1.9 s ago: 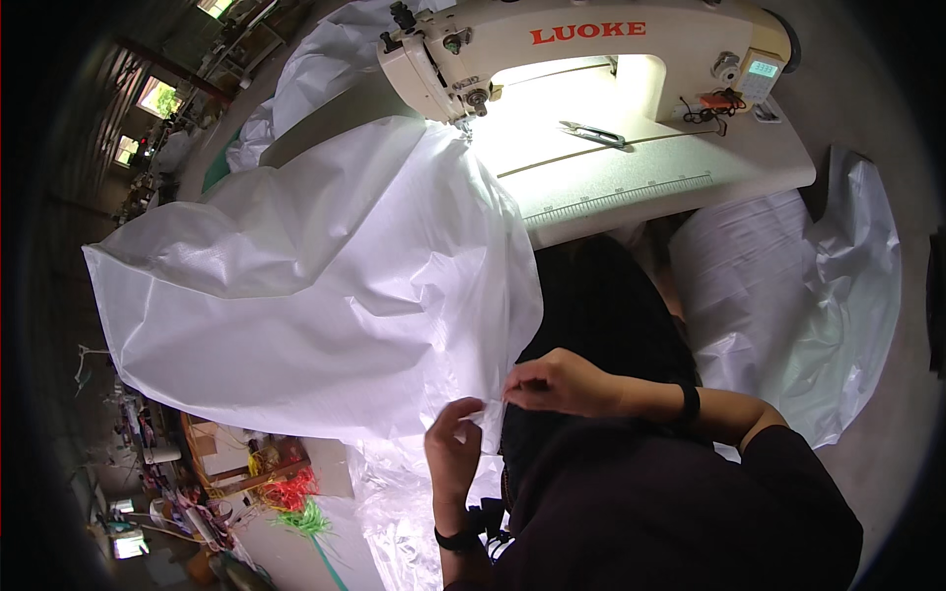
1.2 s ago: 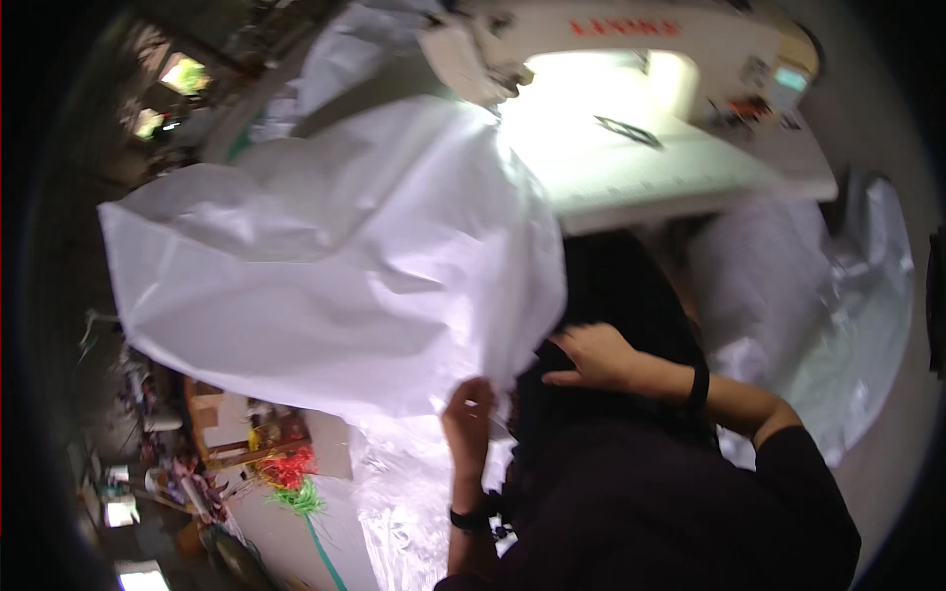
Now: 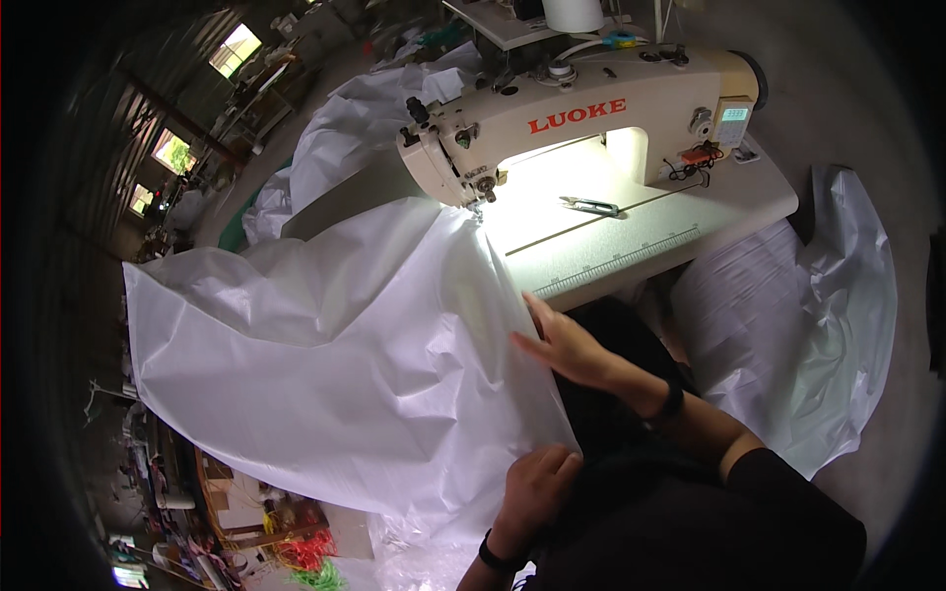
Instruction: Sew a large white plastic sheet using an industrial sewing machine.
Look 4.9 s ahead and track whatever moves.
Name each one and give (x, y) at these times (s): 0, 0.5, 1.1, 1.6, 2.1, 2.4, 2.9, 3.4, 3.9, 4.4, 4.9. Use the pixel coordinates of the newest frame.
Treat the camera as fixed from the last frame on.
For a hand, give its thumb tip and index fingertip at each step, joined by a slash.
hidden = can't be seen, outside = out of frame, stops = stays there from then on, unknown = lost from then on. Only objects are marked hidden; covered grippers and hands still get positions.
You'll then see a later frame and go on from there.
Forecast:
large white plastic sheet: (355, 352) (350, 342) (326, 317) (331, 306) (373, 313) (384, 330) (387, 336) (385, 350) (385, 359) stops
left hand: (570, 468)/(574, 462) (534, 411)/(537, 410) (489, 344)/(475, 325) (388, 290)/(361, 278) (327, 312)/(319, 293) (521, 423)/(477, 383) (450, 468)/(450, 458) (476, 475)/(478, 471) (462, 485)/(459, 481) (512, 497)/(509, 489) (542, 494)/(544, 489)
right hand: (515, 336)/(527, 299) (529, 317)/(519, 284) (507, 279)/(506, 261) (532, 408)/(526, 403) (613, 407)/(611, 392) (561, 399)/(549, 384) (506, 430)/(495, 407) (525, 479)/(524, 468) (538, 492)/(539, 487) (589, 497)/(580, 480) (571, 530)/(572, 524)

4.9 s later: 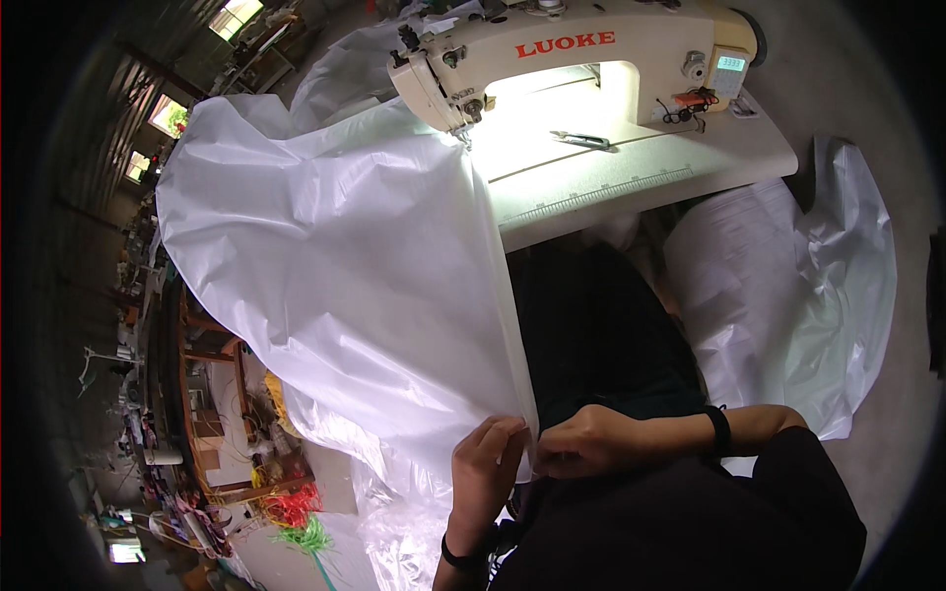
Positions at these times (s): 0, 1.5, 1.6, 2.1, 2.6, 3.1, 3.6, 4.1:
large white plastic sheet: (362, 281) (344, 235) (339, 236) (339, 224) (360, 243) (358, 236) (365, 222) (364, 222)
left hand: (517, 432)/(519, 425) (503, 320)/(503, 324) (492, 292)/(496, 294) (477, 265)/(467, 239) (446, 306)/(441, 292) (454, 303)/(448, 293) (497, 309)/(496, 303) (510, 311)/(507, 306)
right hand: (547, 473)/(548, 468) (508, 245)/(500, 211) (497, 235)/(492, 209) (502, 217)/(510, 219) (550, 318)/(542, 310) (497, 299)/(499, 290) (522, 363)/(543, 355) (547, 315)/(556, 304)

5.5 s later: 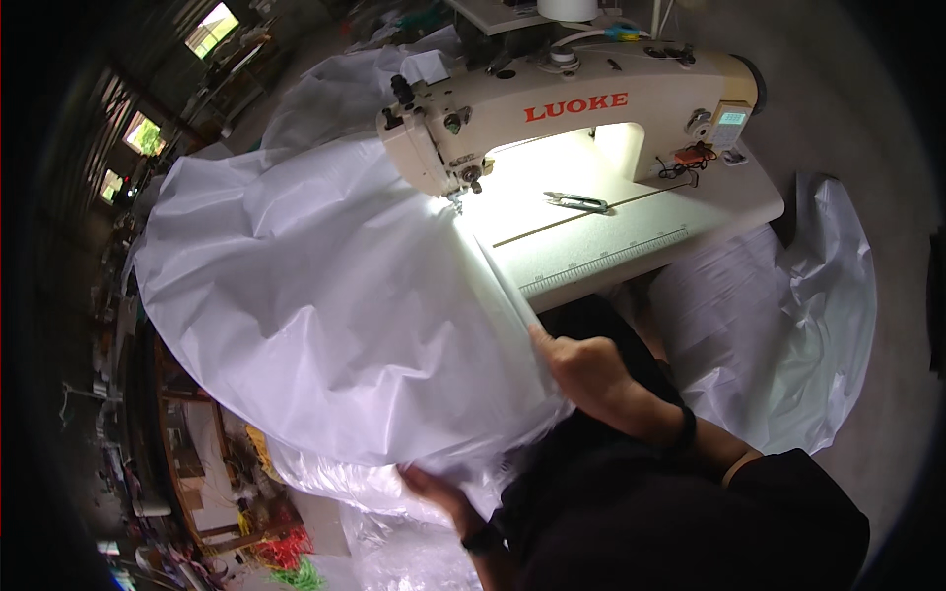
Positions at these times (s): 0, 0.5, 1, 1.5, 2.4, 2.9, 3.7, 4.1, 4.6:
large white plastic sheet: (347, 310) (320, 297) (315, 287) (302, 288) (286, 306) (320, 306) (329, 338) (315, 331) (293, 310)
left hand: (409, 468)/(399, 463) (315, 405)/(317, 407) (311, 344)/(312, 352) (405, 296)/(417, 263) (463, 273)/(473, 248) (378, 368)/(353, 341) (447, 452)/(451, 439) (329, 361)/(333, 346) (294, 269)/(298, 259)
right hand: (553, 358)/(532, 328) (491, 302)/(481, 270) (485, 294)/(477, 265) (469, 268)/(470, 248) (497, 201)/(497, 202) (494, 391)/(489, 377) (553, 438)/(553, 435) (552, 439)/(554, 437) (445, 421)/(437, 413)

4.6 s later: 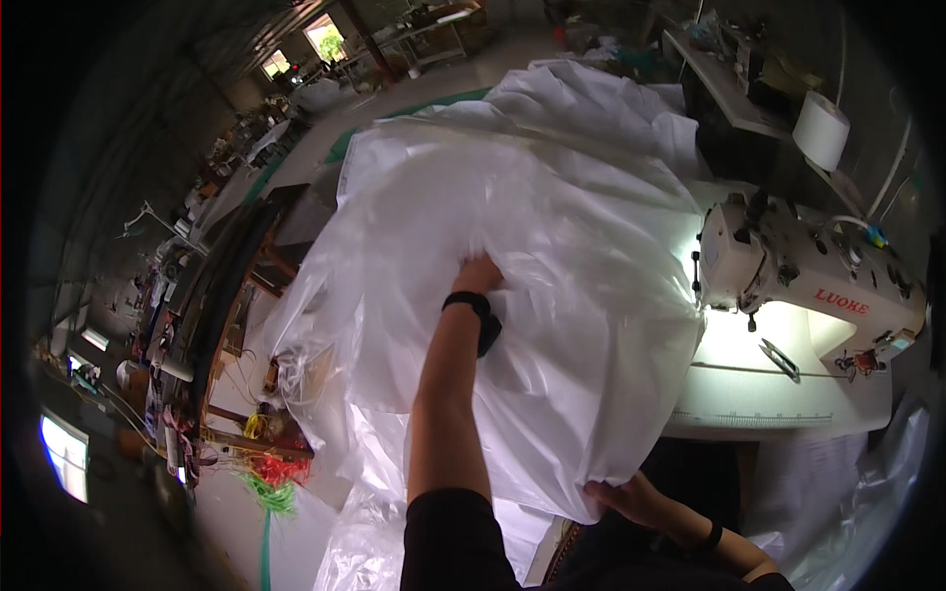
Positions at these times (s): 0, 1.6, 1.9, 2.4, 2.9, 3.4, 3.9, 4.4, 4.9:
large white plastic sheet: (495, 303) (518, 396) (507, 430) (547, 391) (565, 381) (576, 388) (585, 375) (569, 336) (580, 370)
left hand: (504, 256)/(509, 247) (431, 528)/(417, 515) (349, 491)/(360, 489) (444, 431)/(414, 378) (525, 403)/(518, 376) (650, 548)/(649, 546) (592, 453)/(593, 419) (575, 342)/(568, 307) (629, 536)/(645, 503)
right hand: (595, 489)/(589, 477) (733, 498)/(737, 477) (787, 488)/(787, 470) (706, 487)/(700, 475) (678, 507)/(677, 482) (695, 498)/(685, 485) (671, 491)/(681, 452) (676, 403)/(684, 366) (678, 526)/(672, 512)

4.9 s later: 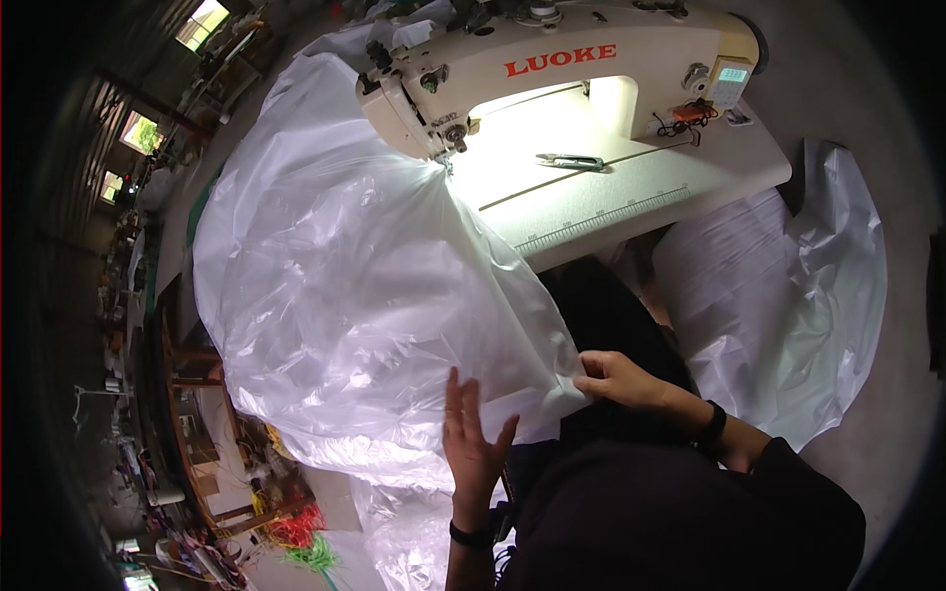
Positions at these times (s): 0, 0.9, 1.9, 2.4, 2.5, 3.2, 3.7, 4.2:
large white plastic sheet: (370, 288) (365, 290) (342, 273) (353, 277) (346, 278) (339, 242) (311, 222) (312, 219)
left hand: (514, 415)/(485, 375) (413, 433)/(435, 418) (362, 450)/(380, 425) (546, 379)/(562, 394) (567, 375)/(577, 385) (297, 379)/(292, 376) (294, 307)/(283, 306) (300, 299)/(286, 297)
right hand: (571, 383)/(562, 371) (568, 348)/(558, 309) (515, 292)/(510, 259) (545, 316)/(540, 284) (539, 320)/(544, 280) (520, 313)/(501, 275) (475, 234)/(471, 223) (478, 220)/(485, 216)

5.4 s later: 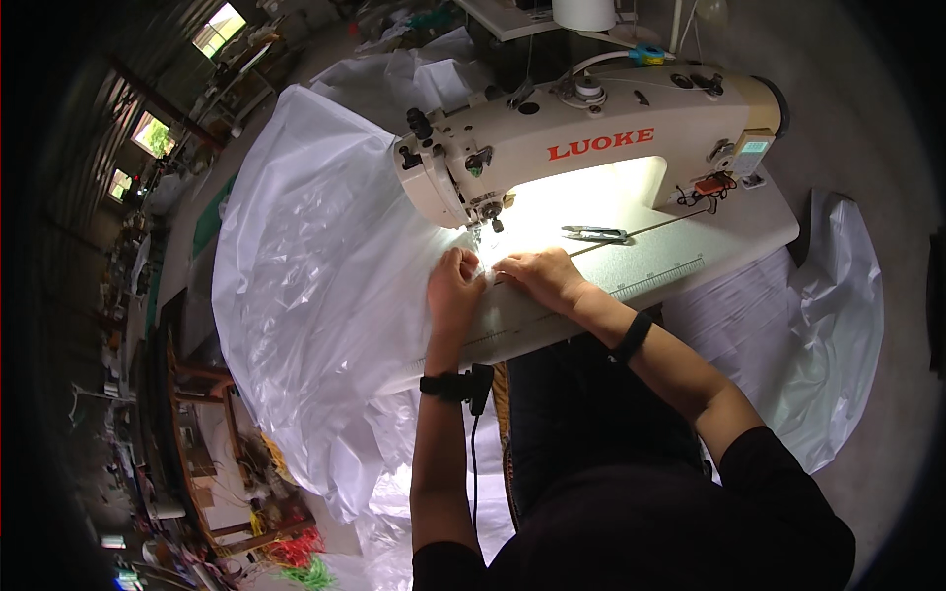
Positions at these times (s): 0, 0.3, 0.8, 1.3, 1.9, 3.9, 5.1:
large white plastic sheet: (328, 281) (328, 278) (325, 278) (324, 276) (323, 281) (295, 294) (387, 349)
left hand: (485, 274)/(471, 266) (485, 280)/(479, 269) (482, 273)/(478, 272) (483, 267)/(476, 265) (470, 273)/(474, 264) (309, 373)/(289, 359) (371, 449)/(359, 449)
right hand: (502, 277)/(499, 268) (502, 269)/(506, 267) (497, 265)/(501, 266) (496, 258)/(500, 258) (506, 274)/(503, 271) (457, 384)/(450, 384) (583, 421)/(576, 377)

